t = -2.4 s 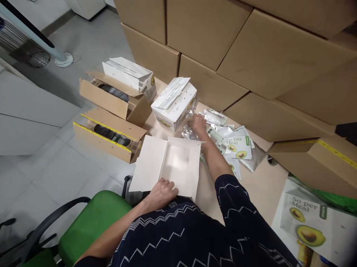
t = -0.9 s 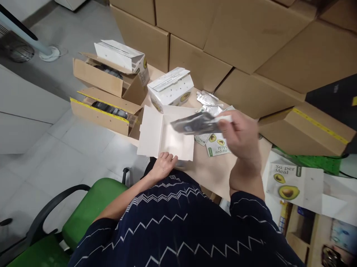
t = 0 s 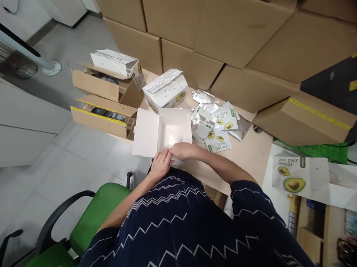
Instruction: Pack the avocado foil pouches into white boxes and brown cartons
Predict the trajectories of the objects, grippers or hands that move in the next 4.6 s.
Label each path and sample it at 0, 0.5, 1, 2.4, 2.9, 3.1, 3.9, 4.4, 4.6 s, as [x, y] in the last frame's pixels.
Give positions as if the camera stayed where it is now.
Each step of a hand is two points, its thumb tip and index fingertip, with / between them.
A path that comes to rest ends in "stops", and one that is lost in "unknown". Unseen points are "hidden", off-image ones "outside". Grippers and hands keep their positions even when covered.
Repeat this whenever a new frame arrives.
avocado foil pouch: [180, 116] [180, 116] [184, 113] [175, 154] stops
avocado foil pouch: [203, 129] [203, 129] [203, 129] [203, 129] [203, 129] [203, 129] [204, 133] [205, 122] [175, 138]
left hand: [172, 160]/[173, 153] [171, 164]/[171, 161] [172, 163]/[172, 161] [175, 161]/[176, 157] stops
right hand: [172, 157]/[175, 159] [188, 113]/[189, 109] [186, 115]/[185, 112] [175, 155]/[173, 152] [176, 155]/[173, 154] [186, 134]/[181, 132] [207, 131]/[210, 128] [220, 124]/[221, 121] [176, 139]/[173, 139]

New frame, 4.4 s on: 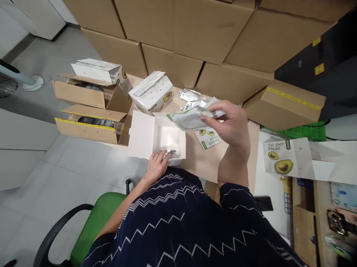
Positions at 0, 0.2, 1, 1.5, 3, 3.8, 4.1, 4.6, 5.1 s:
avocado foil pouch: [192, 119] [166, 138] [168, 149] [169, 150] hidden hidden hidden hidden hidden
avocado foil pouch: [190, 112] [190, 112] [190, 112] [192, 112] [174, 140] [160, 143] [165, 147] [167, 146] [170, 148]
left hand: [169, 161]/[170, 155] [168, 162]/[170, 155] [168, 161]/[167, 149] [168, 160]/[169, 150] [168, 161]/[170, 151] [168, 161]/[170, 151] [169, 162]/[167, 147] [172, 161]/[169, 146] [172, 161]/[170, 146]
right hand: [201, 117]/[202, 115] [165, 138]/[163, 139] [168, 149]/[159, 145] [184, 118]/[186, 114] [188, 138]/[176, 137] [164, 141]/[161, 143] [166, 147]/[165, 147] [167, 146]/[160, 142] [212, 140]/[222, 131]

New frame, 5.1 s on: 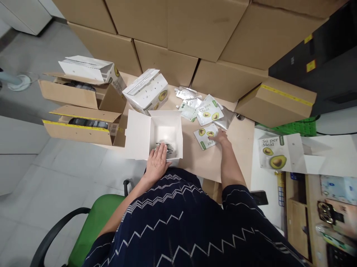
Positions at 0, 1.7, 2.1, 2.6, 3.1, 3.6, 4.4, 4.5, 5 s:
avocado foil pouch: [206, 136] [167, 146] [167, 145] [168, 147] [169, 146] hidden hidden hidden hidden
avocado foil pouch: [189, 112] [189, 112] [189, 112] [184, 115] [209, 102] [158, 130] [169, 142] stops
left hand: [169, 161]/[167, 145] [170, 162]/[164, 142] [170, 162]/[164, 143] [170, 162]/[164, 143] [170, 162]/[166, 143] [170, 162]/[166, 143] [171, 150]/[164, 136] stops
right hand: [209, 138]/[219, 129] [166, 145]/[167, 145] [181, 100]/[180, 102] [182, 117]/[187, 109] [209, 102]/[213, 95] [161, 128]/[159, 129] [168, 140]/[169, 140] [165, 139]/[166, 141] [208, 111]/[218, 106]

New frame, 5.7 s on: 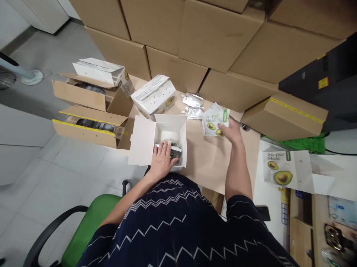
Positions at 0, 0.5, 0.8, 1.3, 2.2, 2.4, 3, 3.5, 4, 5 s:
avocado foil pouch: [215, 122] [164, 138] [163, 136] [171, 142] [174, 143] [174, 144] hidden hidden hidden hidden
avocado foil pouch: hidden [215, 124] [215, 124] [215, 124] [216, 123] [214, 128] [211, 127] [169, 133] [171, 141] [173, 141]
left hand: [176, 158]/[170, 143] [176, 158]/[169, 144] [175, 157]/[168, 142] [175, 153]/[168, 137] stops
right hand: [217, 124]/[219, 122] [174, 137]/[170, 136] [170, 139]/[168, 138] [169, 142]/[171, 144] [205, 129]/[214, 122] [205, 133]/[207, 129] [222, 133]/[218, 124] [172, 133]/[170, 134] unknown

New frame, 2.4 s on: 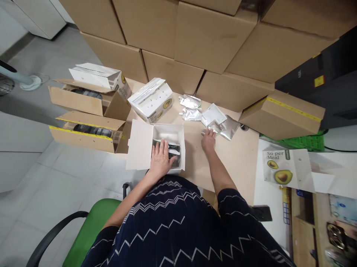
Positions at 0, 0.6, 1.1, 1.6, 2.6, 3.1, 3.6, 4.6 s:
avocado foil pouch: [212, 129] [208, 129] [166, 136] [169, 144] [172, 143] hidden hidden hidden
avocado foil pouch: [214, 115] [214, 115] [214, 115] [214, 115] [213, 115] [208, 131] [211, 126] [165, 136]
right hand: [203, 134]/[205, 130] [219, 135]/[215, 126] [170, 136]/[168, 136] unknown

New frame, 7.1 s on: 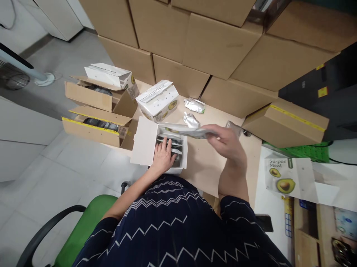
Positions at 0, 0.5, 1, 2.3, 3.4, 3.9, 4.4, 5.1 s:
avocado foil pouch: [189, 131] [168, 129] hidden [172, 136] hidden hidden hidden hidden
silver foil pouch: [234, 128] [234, 128] [234, 128] [222, 136] [173, 126] [167, 131] [167, 131] [170, 132]
right hand: [208, 135]/[198, 132] [175, 133]/[172, 132] unknown

